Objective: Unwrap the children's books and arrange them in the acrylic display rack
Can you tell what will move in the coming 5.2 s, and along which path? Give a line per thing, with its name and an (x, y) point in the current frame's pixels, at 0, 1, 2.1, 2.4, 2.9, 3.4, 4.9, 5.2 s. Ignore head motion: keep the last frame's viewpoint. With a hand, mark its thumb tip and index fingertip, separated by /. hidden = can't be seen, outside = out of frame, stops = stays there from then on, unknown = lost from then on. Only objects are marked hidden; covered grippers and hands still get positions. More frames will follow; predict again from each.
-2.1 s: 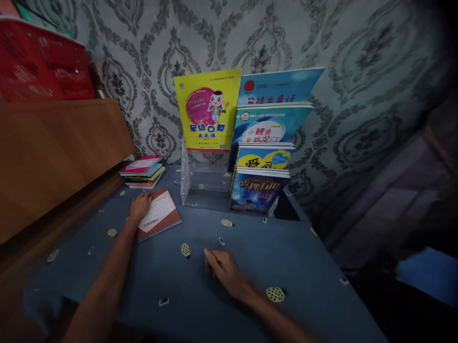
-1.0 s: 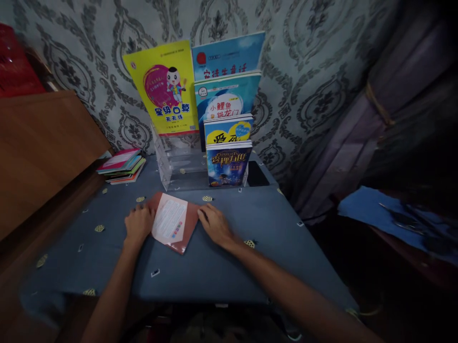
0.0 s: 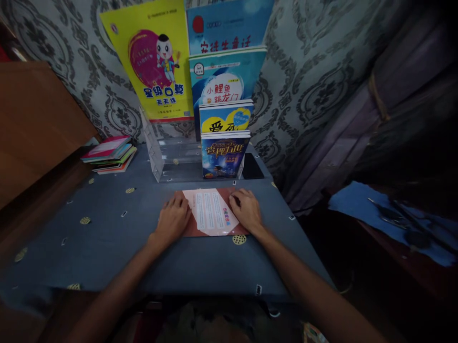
left hand: (187, 208)/(187, 205) (194, 210)/(201, 201) (170, 197)/(178, 193) (170, 196)/(178, 194) (173, 199)/(178, 194) (154, 234)/(170, 226) (171, 210)/(178, 206) (172, 204)/(179, 199)
right hand: (231, 196)/(228, 201) (230, 197)/(229, 202) (199, 209)/(193, 202) (176, 240)/(167, 232) stops

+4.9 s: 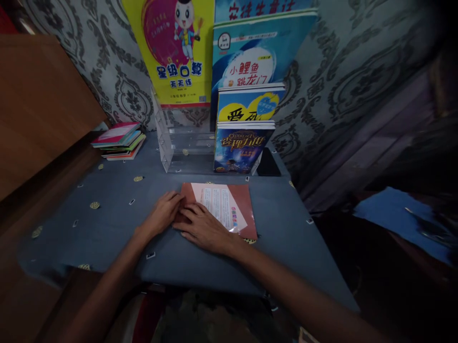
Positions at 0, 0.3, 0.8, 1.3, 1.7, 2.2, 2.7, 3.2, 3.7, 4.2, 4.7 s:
left hand: (178, 202)/(186, 199) (180, 196)/(187, 191) (183, 193)/(190, 186) (190, 192)/(197, 187) (193, 191)/(198, 187) (206, 192)/(207, 191) (229, 193)/(238, 190) (236, 197)/(248, 190) (253, 224)/(251, 192) (255, 231)/(254, 196) (257, 245)/(258, 230)
right hand: (181, 234)/(172, 226) (180, 233)/(171, 225) (180, 234)/(172, 225) (191, 219)/(186, 215) (217, 204)/(213, 193) (246, 187)/(237, 182) (249, 180)/(241, 177) (250, 180)/(241, 180) (250, 181)/(247, 190) (249, 182)/(245, 190) unknown

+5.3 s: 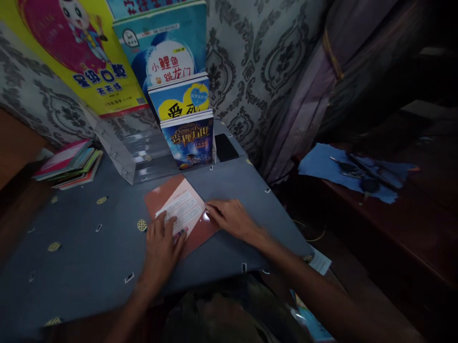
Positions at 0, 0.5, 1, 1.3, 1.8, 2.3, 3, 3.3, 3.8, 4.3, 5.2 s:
plastic-wrapped orange and white children's book: (181, 213) (187, 208) (190, 203) stops
left hand: (184, 231)/(180, 221) (182, 218)/(181, 207) (187, 211)/(183, 201) (188, 207)/(185, 198) (172, 186)/(172, 180) (172, 186)/(173, 180) (172, 187)/(174, 181) (191, 192)/(196, 185) (205, 200)/(211, 191) (215, 232)/(219, 215) (210, 231)/(222, 227)
right hand: (207, 207)/(205, 211) (208, 210)/(208, 220) (212, 197)/(211, 207) (213, 193)/(210, 201) (184, 190)/(177, 187) (177, 188)/(174, 178) (197, 177)/(190, 172) stops

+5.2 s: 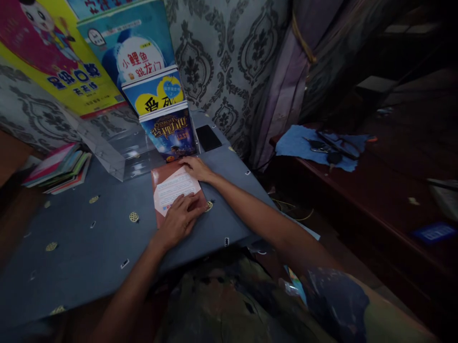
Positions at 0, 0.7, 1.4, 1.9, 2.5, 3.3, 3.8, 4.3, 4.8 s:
plastic-wrapped orange and white children's book: (178, 191) (178, 190) (178, 191) (179, 190) (179, 191) (175, 187) (167, 160) (172, 183) (181, 188)
left hand: (196, 214)/(207, 209) (188, 215)/(188, 202) (186, 215)/(188, 202) (163, 191)/(165, 182) (163, 191)/(165, 182) (156, 188)/(150, 176) (149, 168)/(140, 155) (158, 191)/(160, 180) (165, 198)/(169, 184)
right hand: (186, 166)/(176, 163) (185, 175)/(179, 173) (188, 186)/(183, 181) (190, 184)/(184, 180) (189, 184)/(184, 180) (189, 183)/(190, 160) (188, 159)/(190, 152) (188, 172)/(191, 172) (195, 179)/(189, 180)

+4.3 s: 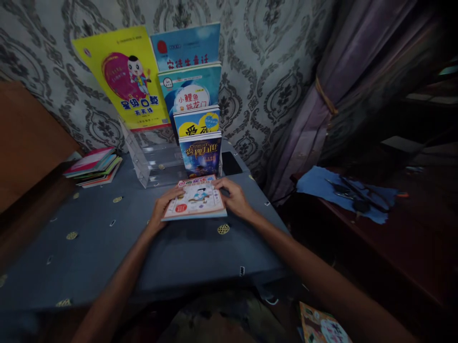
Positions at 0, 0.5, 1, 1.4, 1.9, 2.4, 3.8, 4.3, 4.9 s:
plastic-wrapped orange and white children's book: (195, 198) (200, 205) (201, 206) (201, 207) (202, 208) (202, 210) (200, 209) stops
left hand: (182, 203)/(184, 193) (184, 211)/(190, 199) (181, 213)/(191, 202) (183, 200)/(187, 194) (182, 194)/(184, 187) (182, 193)/(184, 186) (212, 188)/(215, 181) (219, 203)/(220, 191) (228, 226)/(223, 197)
right hand: (213, 191)/(215, 191) (215, 199)/(210, 199) (216, 202)/(207, 201) (214, 199)/(205, 199) (187, 193)/(182, 186) (195, 191)/(192, 184) (213, 172)/(208, 175) (212, 176)/(205, 178) (209, 180)/(205, 182)

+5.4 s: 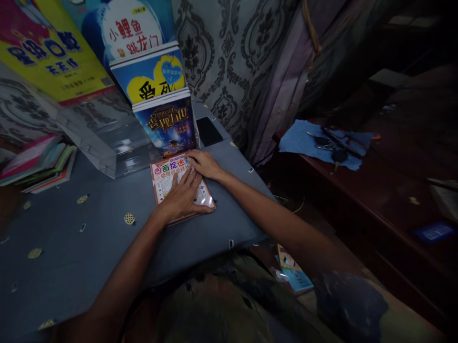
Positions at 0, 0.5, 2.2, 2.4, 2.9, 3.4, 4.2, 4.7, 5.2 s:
plastic-wrapped orange and white children's book: (182, 189) (182, 186) (181, 189) (181, 188) (175, 193) (163, 210) (160, 214) stops
left hand: (213, 208)/(205, 172) (208, 203)/(201, 179) (156, 173)/(156, 174) (157, 173)/(157, 174) (156, 173)/(149, 166) (153, 183)/(153, 174) (192, 195)/(187, 188) (192, 191)/(192, 194) (189, 191)/(188, 193)
right hand: (187, 158)/(182, 159) (188, 161)/(180, 159) (188, 186)/(185, 173) (187, 185)/(183, 172) (188, 183)/(181, 176) (192, 178)/(186, 179) (196, 172)/(189, 169) (197, 168)/(189, 167) (198, 163)/(191, 163)

